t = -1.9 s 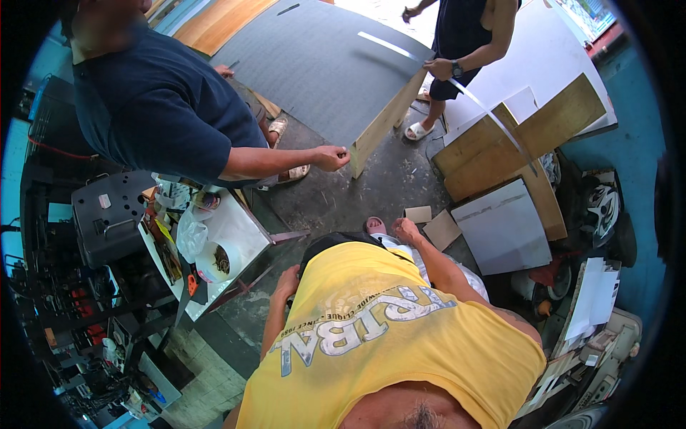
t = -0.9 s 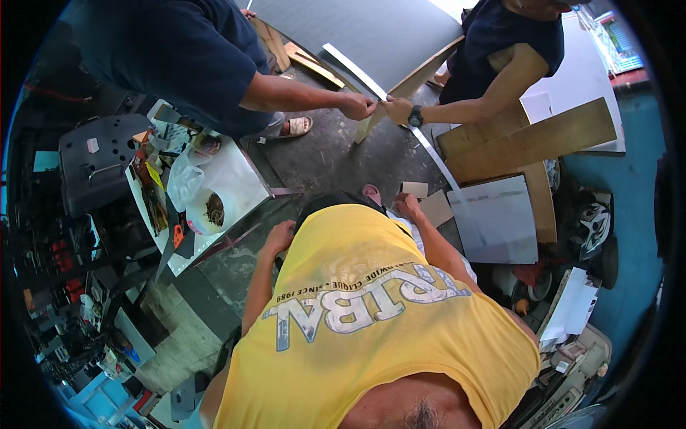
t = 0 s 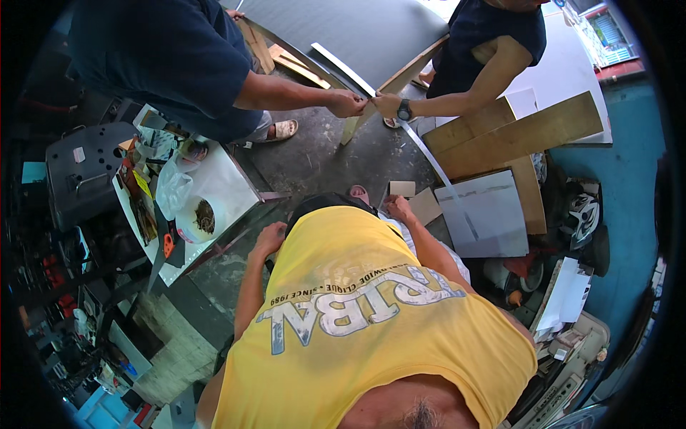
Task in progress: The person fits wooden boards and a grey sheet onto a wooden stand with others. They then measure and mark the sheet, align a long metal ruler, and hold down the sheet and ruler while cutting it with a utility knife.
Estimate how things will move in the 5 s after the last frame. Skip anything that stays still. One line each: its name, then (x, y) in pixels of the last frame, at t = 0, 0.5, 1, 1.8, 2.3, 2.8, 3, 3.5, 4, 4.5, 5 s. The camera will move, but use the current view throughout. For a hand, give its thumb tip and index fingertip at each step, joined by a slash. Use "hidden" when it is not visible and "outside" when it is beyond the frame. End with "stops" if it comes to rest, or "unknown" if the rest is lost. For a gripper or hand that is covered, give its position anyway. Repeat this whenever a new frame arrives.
left hand: (284, 233)/(285, 227) (286, 235)/(286, 227) (286, 236)/(285, 229) (287, 239)/(286, 230) (285, 239)/(285, 230) (287, 239)/(286, 230) (287, 239)/(287, 230) (293, 242)/(291, 234) (303, 252)/(299, 242) (316, 271)/(311, 263) (307, 266)/(302, 258)
right hand: (390, 205)/(385, 201) (390, 201)/(386, 198) (389, 201)/(385, 197) (387, 202)/(384, 198) (387, 201)/(384, 198) (388, 200)/(384, 197) (389, 199)/(384, 196) (391, 200)/(387, 196) (395, 195)/(390, 194) (390, 182)/(387, 183) (390, 179)/(387, 180)

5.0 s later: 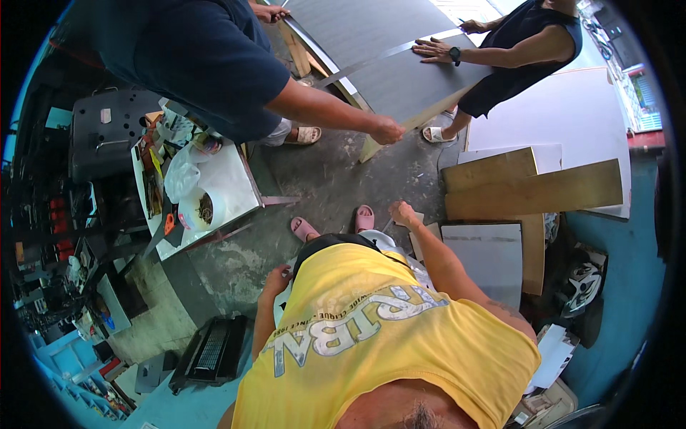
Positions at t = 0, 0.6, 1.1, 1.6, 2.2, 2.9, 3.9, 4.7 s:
left hand: (292, 276)/(289, 267) (270, 257)/(267, 249) (258, 262)/(256, 254) (258, 252)/(257, 245) (261, 251)/(260, 243) (263, 254)/(264, 247) (267, 252)/(268, 245) (268, 248)/(267, 242)
right hand: (393, 210)/(390, 210) (382, 225)/(378, 220) (369, 223)/(366, 220) (374, 229)/(372, 228) (373, 231)/(371, 228) (377, 234)/(376, 231) (385, 232)/(382, 228) (384, 236)/(384, 231)

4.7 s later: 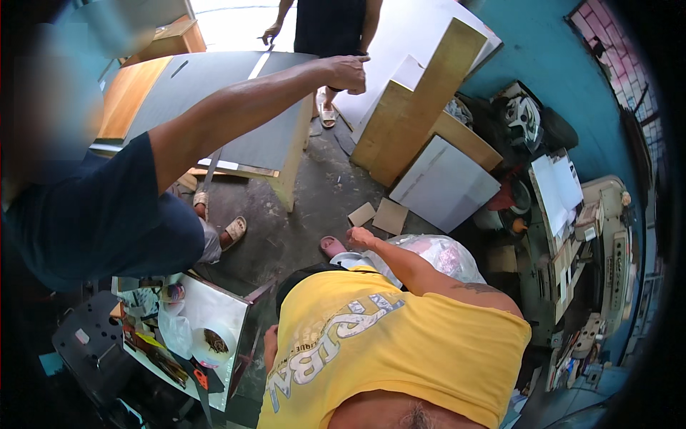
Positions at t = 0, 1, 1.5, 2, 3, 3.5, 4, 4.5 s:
long wooden board: (427, 105) (427, 105) (427, 105) (427, 105) (427, 105) (334, 102) (302, 107) (290, 134)
large grey sheet: (220, 84) (220, 84) (220, 84) (220, 84) (220, 84) (226, 88) (240, 65) (246, 72)
left hand: (284, 330)/(280, 327) (301, 283)/(296, 279) (312, 237)/(304, 232) (283, 192)/(280, 192) (266, 162)/(259, 166) (254, 146)/(253, 153) (240, 130)/(238, 139) (251, 149)/(251, 151)
right hand: (351, 242)/(348, 239) (402, 142)/(415, 133) (359, 136)/(372, 122) (373, 148)/(378, 137) (380, 153)/(368, 162) (327, 141)/(327, 136) (280, 164)/(277, 161) (249, 166)/(246, 163)

